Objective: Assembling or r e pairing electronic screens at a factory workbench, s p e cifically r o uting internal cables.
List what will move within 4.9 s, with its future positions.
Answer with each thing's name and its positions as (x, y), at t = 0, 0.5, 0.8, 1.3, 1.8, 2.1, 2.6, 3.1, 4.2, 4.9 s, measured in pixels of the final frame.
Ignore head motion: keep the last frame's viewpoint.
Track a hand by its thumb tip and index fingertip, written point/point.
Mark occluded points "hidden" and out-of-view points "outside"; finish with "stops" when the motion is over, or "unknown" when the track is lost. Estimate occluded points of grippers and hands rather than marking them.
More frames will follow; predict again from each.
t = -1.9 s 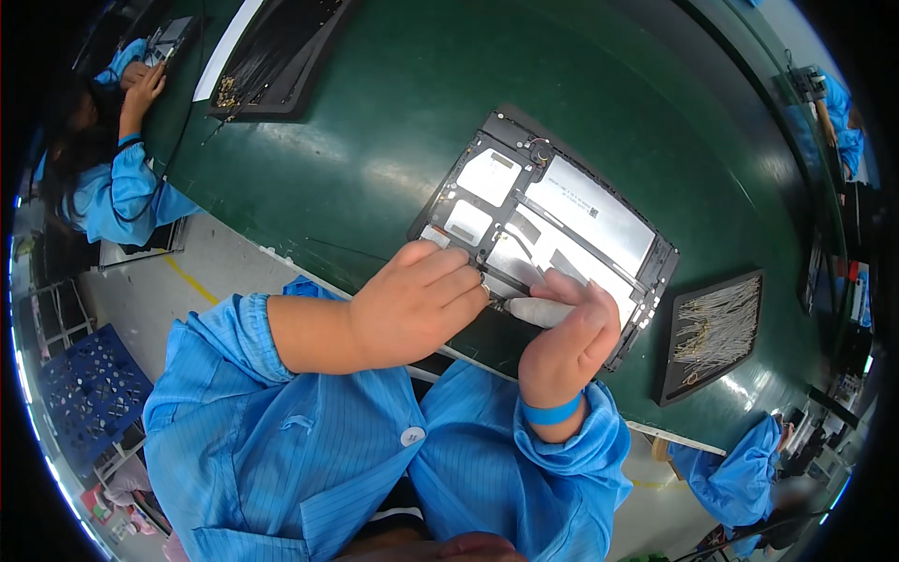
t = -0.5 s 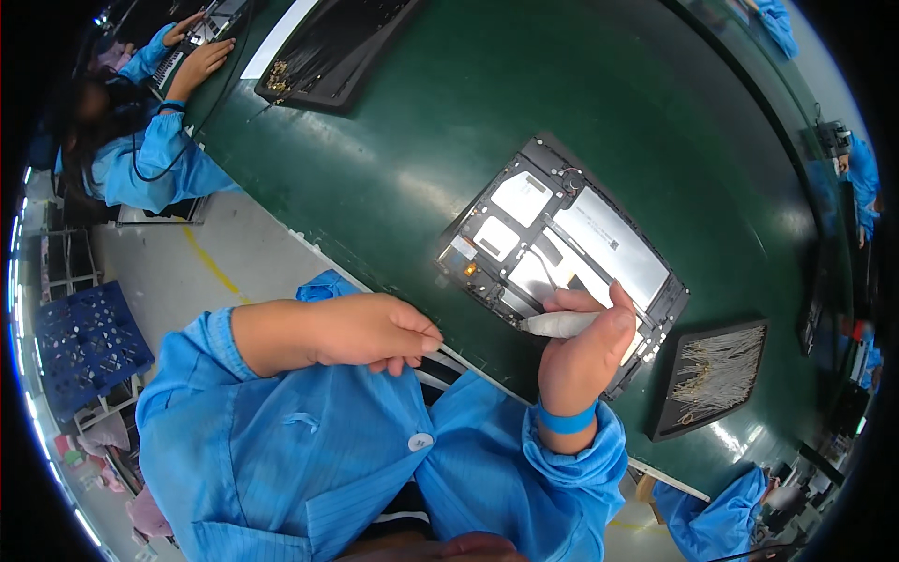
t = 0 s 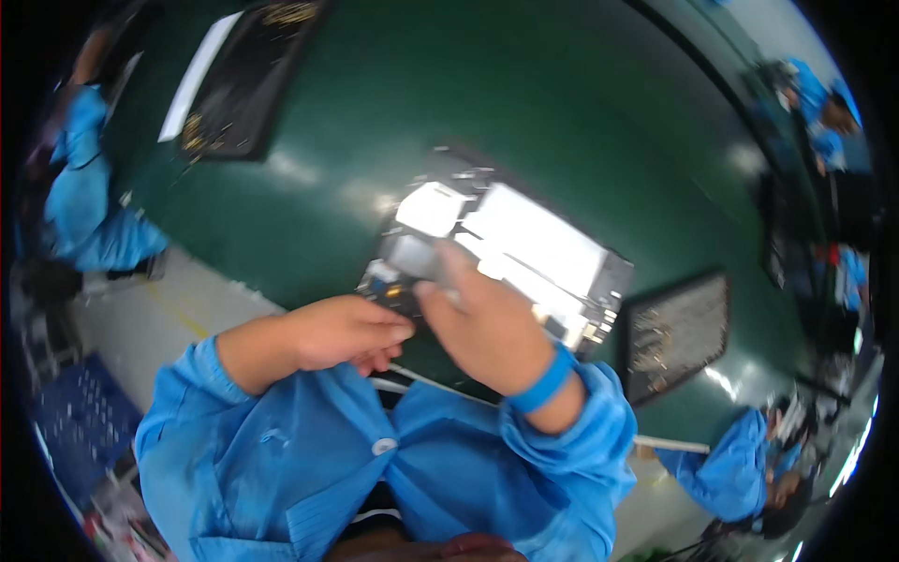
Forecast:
white wrapped pressing tool: hidden hidden hidden hidden (489, 385) (512, 381) (545, 374) (564, 376) (557, 378) (539, 369)
thin black cable: (449, 318) (495, 263) (521, 231) stops
thin gray cable: hidden hidden hidden (664, 377) (457, 373) (469, 358) (491, 353) (510, 361) (515, 359) (503, 328)
left hand: (400, 333)/(408, 339) (376, 320)/(398, 329) (372, 314)/(398, 330) (390, 344)/(398, 340) (438, 379)/(464, 360) (454, 361)/(472, 350) (470, 356)/(484, 344) (483, 363)/(496, 352) (491, 363)/(502, 352) (492, 359)/(502, 350)
right hand: (434, 288)/(439, 263) (552, 283)/(543, 279) (650, 357)/(658, 358) (667, 387)/(660, 384) (468, 393)/(466, 383) (492, 369)/(486, 364) (594, 362)/(590, 338) (600, 390)/(613, 363) (590, 396)/(603, 365) (562, 372)/(561, 351)

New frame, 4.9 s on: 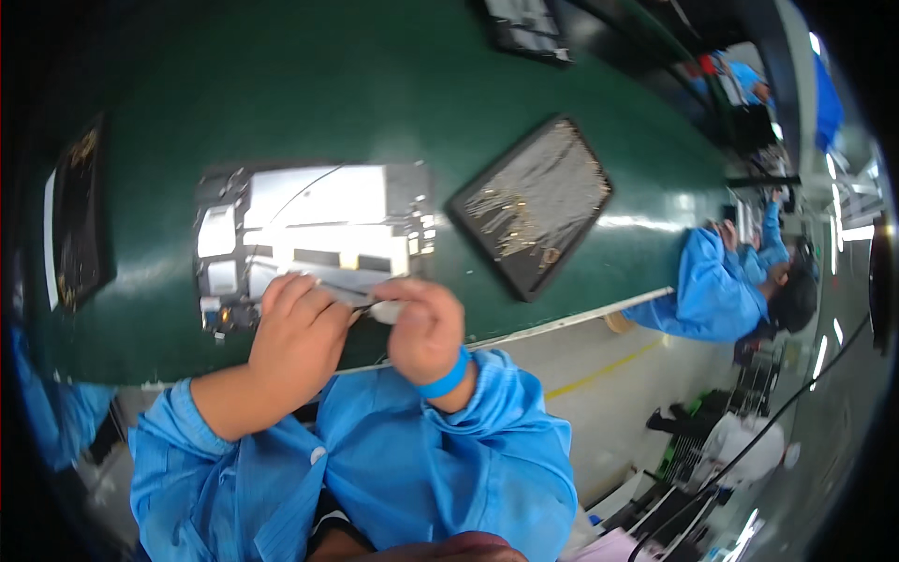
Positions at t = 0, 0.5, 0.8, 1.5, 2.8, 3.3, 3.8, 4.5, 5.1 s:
open tablet screen assembly: (315, 247) (315, 247) (315, 247) (256, 135) (98, 54) stops
white wrapped pressing tool: (385, 311) (379, 301) (460, 302) (406, 246) (296, 201) stops
left hand: (352, 325)/(352, 311) (331, 320)/(337, 311) (173, 230)/(173, 218) (139, 190)/(141, 181) (191, 202)/(189, 190) unknown
right hand: (408, 301)/(400, 281) (384, 277)/(387, 256) (473, 245)/(462, 238) (386, 144)/(370, 176) (296, 139)/(297, 142) stops

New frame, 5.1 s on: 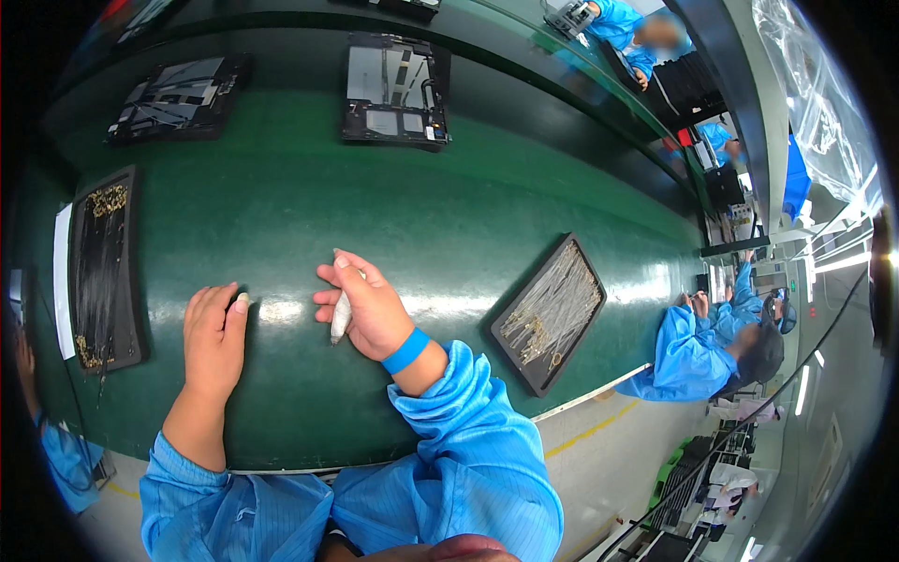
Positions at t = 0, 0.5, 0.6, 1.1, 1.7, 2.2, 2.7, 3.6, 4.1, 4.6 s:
open tablet screen assembly: (395, 91) (395, 91) (395, 91) (329, 80) (284, 212) (287, 287) (335, 378) (324, 348) stops
white wrapped pressing tool: (341, 315) (341, 315) (343, 310) (377, 162) (285, 395) (287, 439) (291, 472) (305, 442) (316, 417) hidden
left hand: (239, 304)/(232, 288) (239, 305)/(231, 291) (237, 305)/(230, 291) (251, 313)/(240, 296) (211, 295)/(235, 287) (201, 324)/(208, 303) (229, 347)/(202, 292) (82, 292)/(79, 298) (191, 405)/(190, 394) (249, 446)/(246, 433)
right hand: (342, 259)/(334, 255) (342, 259)/(335, 255) (347, 251)/(340, 248) (402, 115)/(380, 123) (268, 310)/(250, 338) (261, 413)/(256, 419) (285, 493)/(286, 480) (268, 463)/(266, 462) (294, 429)/(284, 400) (364, 441)/(353, 437)

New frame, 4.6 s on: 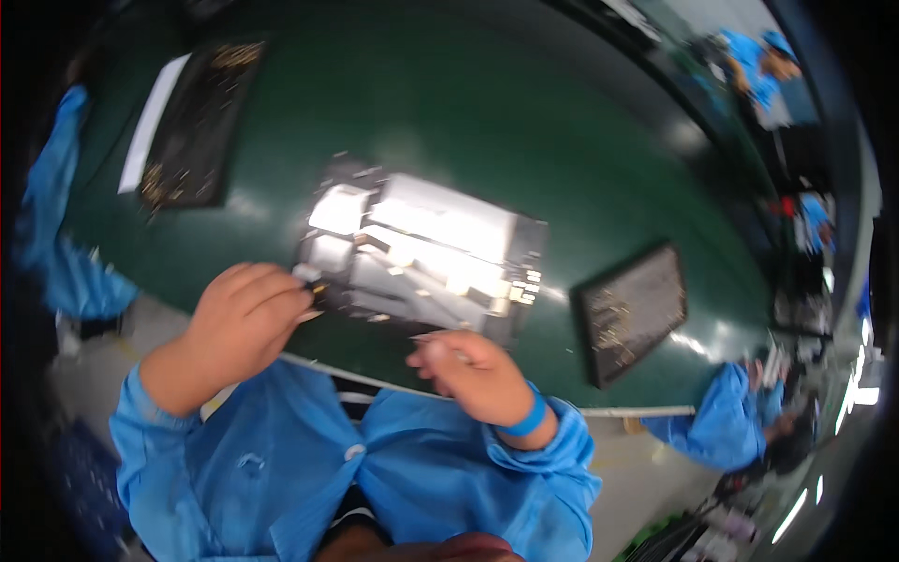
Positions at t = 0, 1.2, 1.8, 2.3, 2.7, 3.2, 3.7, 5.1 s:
white wrapped pressing tool: hidden (423, 323) (401, 317) (401, 315) (386, 288) (369, 254) (363, 254) (391, 310)
thin black cable: hidden (261, 291) (262, 290) hidden hidden hidden (249, 259) (350, 357)
left hand: (297, 318)/(303, 299) (347, 324)/(356, 309) (344, 328)/(356, 311) (343, 329)/(356, 313) (324, 325)/(336, 305) (277, 297)/(292, 321) (261, 272)/(265, 263) (326, 363)/(338, 352)
right hand: (426, 355)/(412, 350) (449, 292)/(436, 265) (435, 317)/(434, 276) (427, 311)/(415, 281) (326, 319)/(334, 300) (385, 272)/(380, 251) (375, 274)/(375, 250) (420, 275)/(409, 254)

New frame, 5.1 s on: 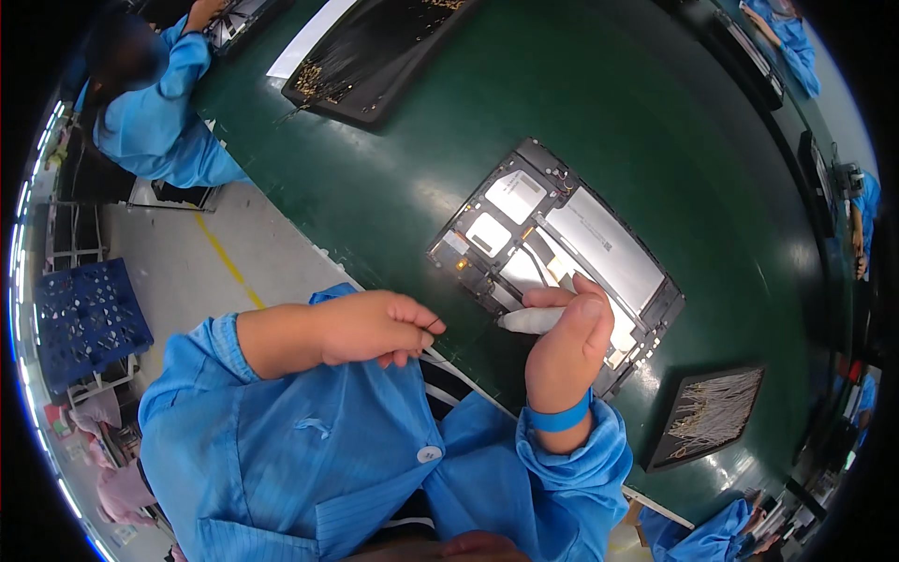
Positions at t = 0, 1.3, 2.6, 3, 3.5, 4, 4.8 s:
white wrapped pressing tool: (534, 320) hidden (647, 479) (663, 515) (546, 437) (550, 430) (557, 436)
thin black cable: (452, 341) (585, 228) stops
thin gray cable: hidden hidden (697, 442) (724, 415) (551, 395) (448, 427) (472, 415)
left hand: (428, 336)/(439, 330) (453, 296)/(439, 310) (497, 403)/(508, 364) (518, 426)/(546, 389) (536, 408)/(552, 399) (528, 381)/(547, 371) (534, 376)/(546, 367)
right hand: (581, 302)/(573, 275) (707, 417)/(704, 420) (694, 457)/(685, 445) (707, 502)/(700, 484) (556, 396)/(544, 391) (572, 388)/(553, 379) (568, 386)/(552, 382)

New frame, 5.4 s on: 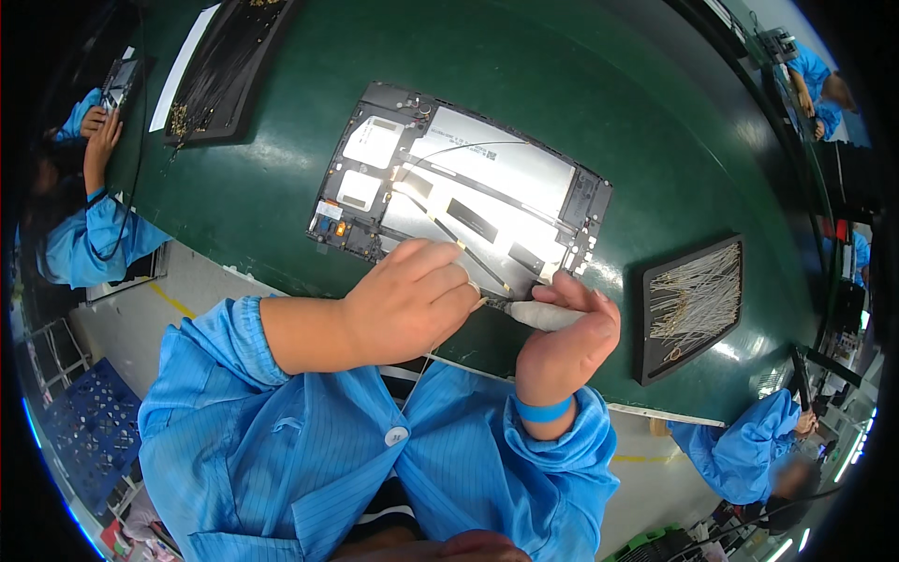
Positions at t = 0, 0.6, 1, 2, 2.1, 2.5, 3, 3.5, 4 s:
open tablet screen assembly: (461, 198) (461, 198) (461, 198) (461, 198) (461, 198) (470, 201) (456, 209) (455, 213) (554, 28)
white wrapped pressing tool: (545, 316) (537, 311) (537, 310) (529, 304) (536, 302) (572, 315) (554, 357) (587, 288) (619, 205)
thin black cable: (458, 148) (458, 148) (458, 148) (458, 148) (458, 148) (458, 148) (458, 148) (420, 150) hidden
thin gray cable: (419, 371) (418, 371) (429, 341) (459, 263) (453, 249) hidden hidden hidden hidden
right hand: (594, 321)/(590, 287) (579, 325)/(582, 287) (580, 324)/(583, 286) (571, 287)/(574, 263) (582, 288)/(580, 264) (621, 269)/(601, 255) (581, 278)/(549, 289) (541, 306)/(531, 327) (657, 128)/(619, 147)

